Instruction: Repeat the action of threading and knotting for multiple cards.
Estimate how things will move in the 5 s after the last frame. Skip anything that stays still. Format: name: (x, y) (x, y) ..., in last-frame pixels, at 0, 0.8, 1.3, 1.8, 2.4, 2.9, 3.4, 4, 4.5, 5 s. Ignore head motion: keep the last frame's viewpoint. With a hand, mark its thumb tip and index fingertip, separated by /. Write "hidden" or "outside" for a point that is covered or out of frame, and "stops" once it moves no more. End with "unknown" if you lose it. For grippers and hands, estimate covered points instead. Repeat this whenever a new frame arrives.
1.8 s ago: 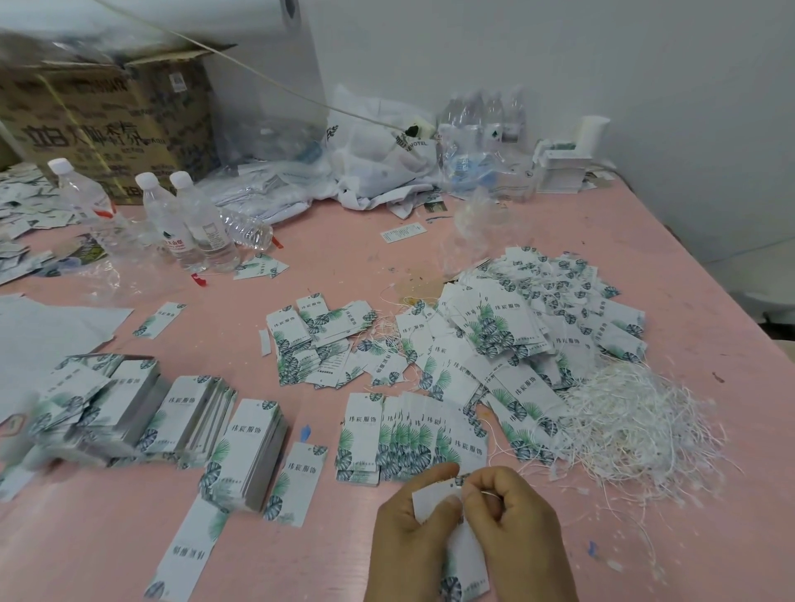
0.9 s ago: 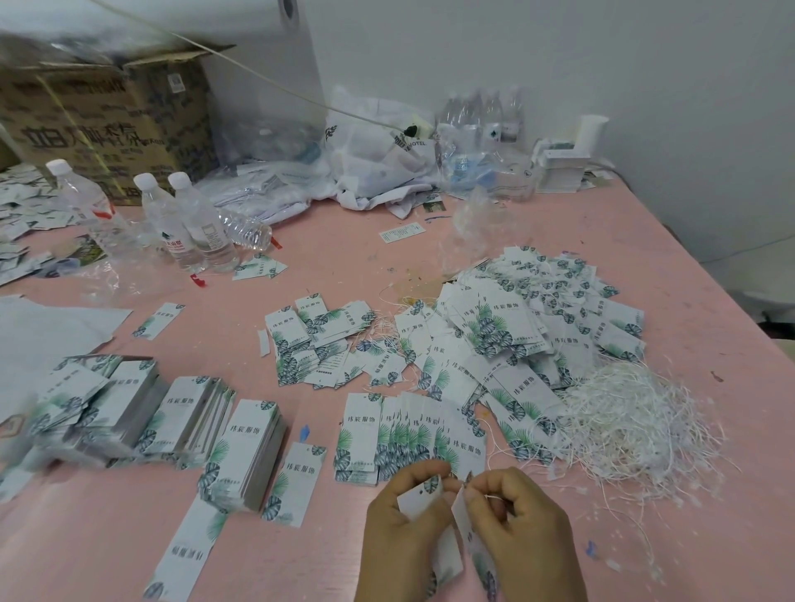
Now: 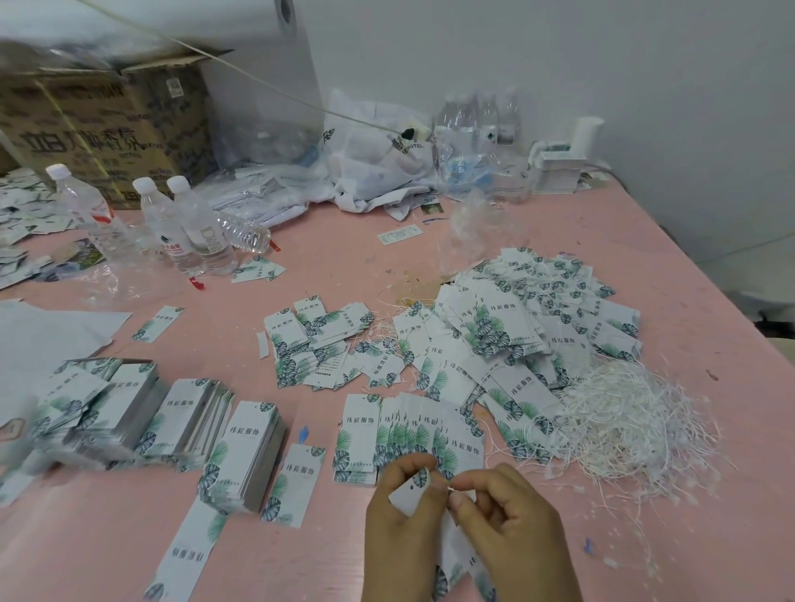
white tag string: (452, 489) hidden hidden hidden (408, 475) (402, 479) (410, 490) (458, 488) (467, 480) (462, 485)

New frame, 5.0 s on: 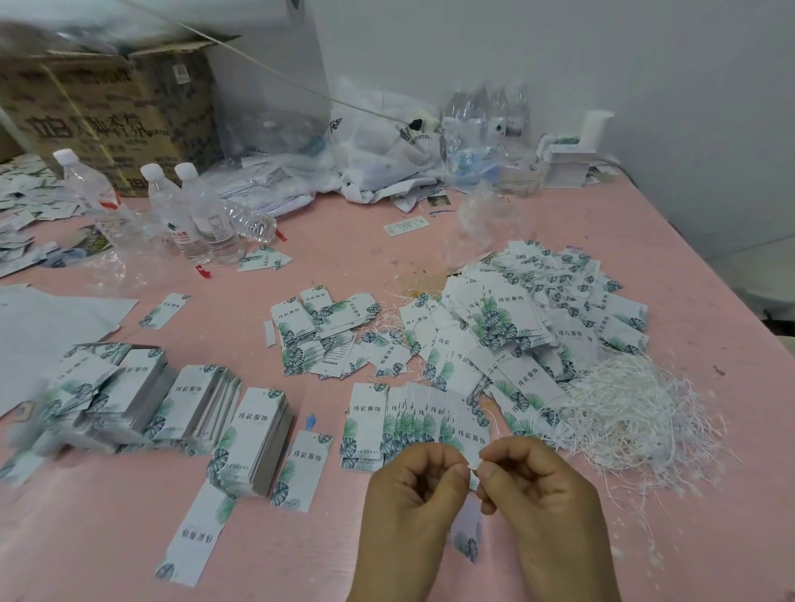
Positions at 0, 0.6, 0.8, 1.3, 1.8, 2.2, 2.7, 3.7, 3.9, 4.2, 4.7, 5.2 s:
pair of leaf-print hang tags: (466, 526) (466, 526) (465, 529) (461, 534) (465, 516) (449, 521) (500, 427) hidden hidden hidden hidden hidden
pair of leaf-print hang tags: hidden hidden hidden hidden hidden hidden (465, 448) (460, 451) (462, 443) (454, 455) (449, 449) (362, 498)
white tag string: (473, 472) (473, 469) (472, 470) (471, 477) (479, 474) (402, 433) hidden hidden hidden hidden hidden hidden
left hand: (465, 474)/(477, 473) (465, 472)/(476, 472) (466, 470)/(476, 475) (473, 479)/(474, 482) (476, 477)/(480, 485) (391, 403)/(398, 407) (457, 469)/(461, 462) (439, 481)/(439, 473) (447, 467)/(459, 468) (446, 462)/(466, 461) (430, 451)/(459, 482) (357, 488)/(363, 466)
right hand: (475, 473)/(476, 461) (475, 471)/(479, 459) (471, 472)/(472, 460) (470, 481)/(471, 471) (471, 508)/(453, 439) (451, 526)/(445, 516) (505, 435)/(492, 424) (463, 483)/(457, 449) (498, 472)/(478, 438) (477, 494)/(459, 472) (475, 490)/(461, 458) (396, 436)/(382, 399)

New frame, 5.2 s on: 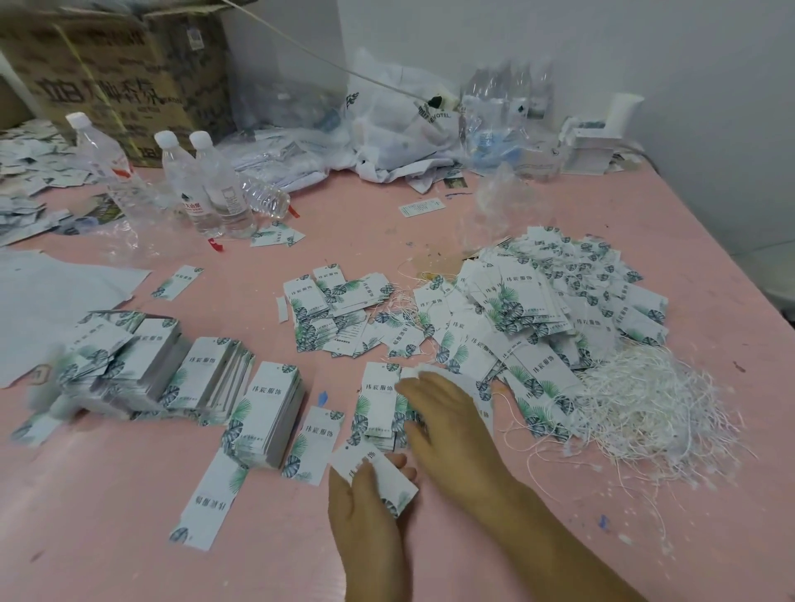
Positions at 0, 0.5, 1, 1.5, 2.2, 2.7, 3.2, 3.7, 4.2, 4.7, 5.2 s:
pair of leaf-print hang tags: (374, 474) (373, 477) (401, 476) (437, 477) (466, 468) (489, 460) (498, 449) (492, 445) (490, 451) (489, 461) (478, 451)
white tag string: hidden hidden hidden hidden (531, 461) (539, 454) (587, 407) (594, 384) (605, 350) (505, 400) (504, 407)
left hand: (368, 464)/(375, 443) (350, 458)/(351, 439) (385, 445)/(416, 442) (434, 458)/(448, 439) (464, 440)/(479, 423) (489, 435)/(489, 402) (505, 434)/(505, 398) (502, 432)/(502, 397) (506, 426)/(498, 403) (505, 405)/(512, 413) (488, 397)/(488, 401)
right hand: (409, 415)/(396, 379) (399, 425)/(393, 420) (470, 418)/(455, 408) (476, 511)/(467, 507) (565, 456)/(561, 443) (559, 447)/(560, 455) (581, 410)/(585, 396) (593, 368)/(599, 372) (618, 322)/(614, 338) (509, 402)/(502, 414) (535, 426)/(519, 412)

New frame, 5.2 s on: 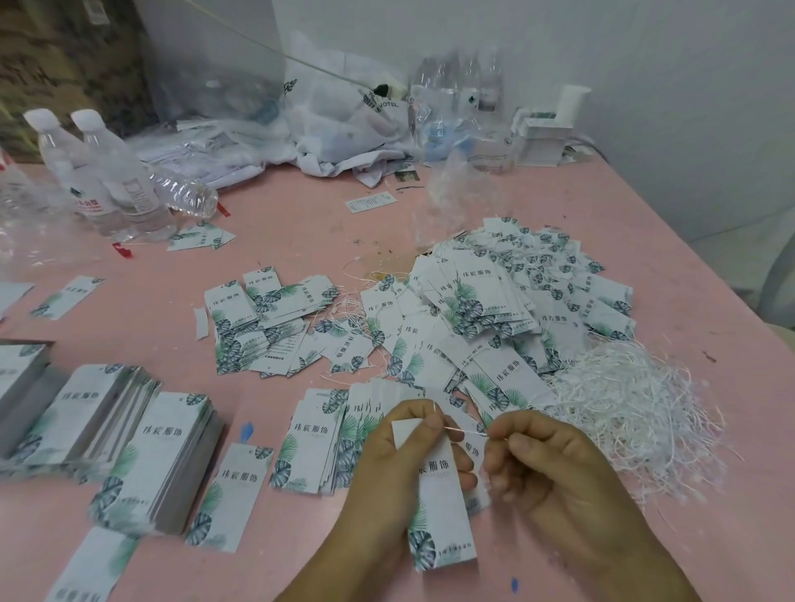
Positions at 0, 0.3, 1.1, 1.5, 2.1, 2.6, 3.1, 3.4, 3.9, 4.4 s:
pair of leaf-print hang tags: (435, 494) (437, 497) (452, 479) (450, 466) (454, 452) (454, 487) (458, 489) (458, 488) (470, 495) (466, 517)
white tag string: (466, 431) (463, 425) (478, 427) (469, 427) (476, 423) (465, 428) (464, 430) (466, 433) (513, 428) (462, 437)
left hand: (446, 419)/(446, 424) (445, 420)/(450, 428) (449, 440)/(466, 415) (452, 431)/(457, 421) (476, 441)/(484, 416) (477, 447)/(464, 431) (462, 438)/(461, 433) (445, 430)/(448, 429) (446, 428)/(443, 424) (456, 435)/(454, 412)
right hand: (504, 457)/(484, 436) (525, 448)/(488, 410) (485, 440)/(484, 420) (467, 434)/(466, 418) (472, 434)/(475, 417) (462, 444)/(463, 432) (461, 445)/(461, 439) (458, 449)/(459, 432) (537, 406)/(507, 401) (457, 446)/(458, 447)

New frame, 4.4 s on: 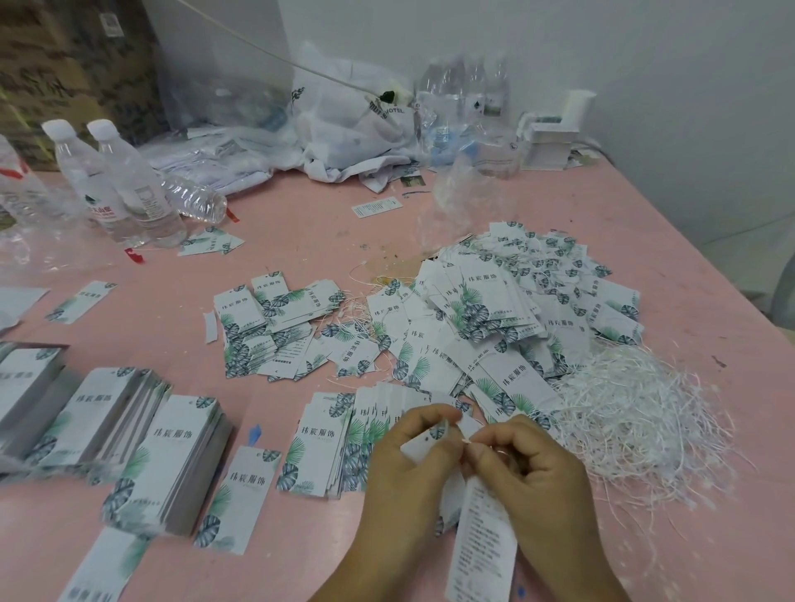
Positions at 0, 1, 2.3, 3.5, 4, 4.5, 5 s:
pair of leaf-print hang tags: (473, 521) (468, 539) (471, 496) (479, 492) (482, 446) (472, 468) (464, 484)
white tag string: (468, 441) (463, 450) (427, 422) (512, 432) (494, 418) (476, 437) (483, 447)
left hand: (463, 439)/(461, 416) (448, 428)/(471, 444) (402, 398)/(413, 415) (466, 430)/(472, 429) (457, 464)/(448, 403) (454, 459)/(440, 415) (458, 451)/(471, 410)
right hand: (464, 450)/(465, 451) (466, 458)/(468, 454) (504, 466)/(495, 463) (558, 460)/(521, 423) (582, 433)/(561, 407) (514, 426)/(490, 403) (524, 470)/(501, 445)

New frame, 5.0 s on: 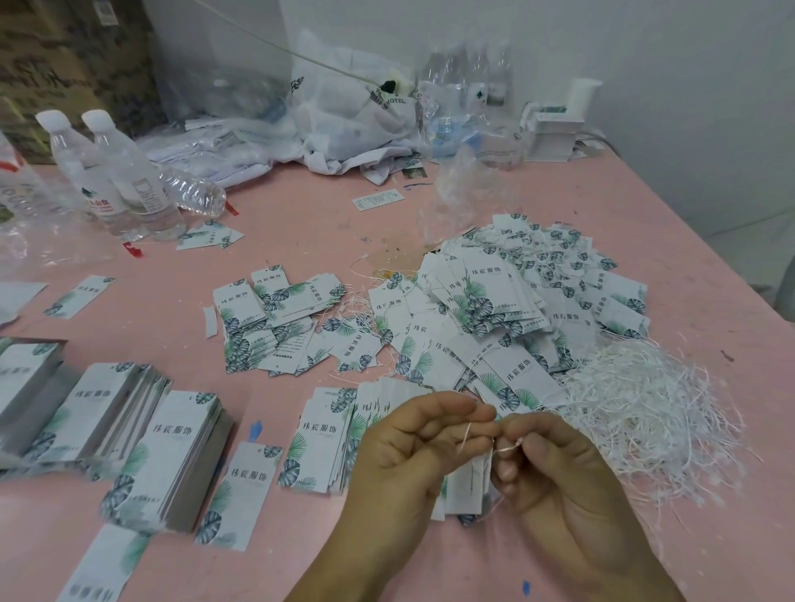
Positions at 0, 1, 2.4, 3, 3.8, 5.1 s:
pair of leaf-print hang tags: (470, 482) (474, 492) (481, 503) (481, 507) (489, 515) (452, 483)
white tag string: (489, 444) (498, 454) (482, 447) (481, 449) (481, 459) (390, 426)
left hand: (463, 447)/(476, 406) (453, 418)/(469, 437) (479, 451)/(495, 455) (475, 453)/(491, 459) (484, 464)/(493, 476) (384, 399)/(386, 410)
right hand: (532, 468)/(507, 442) (520, 477)/(497, 441) (492, 450)/(492, 431) (487, 453)/(487, 435) (484, 457)/(472, 445) (434, 501)/(431, 465)

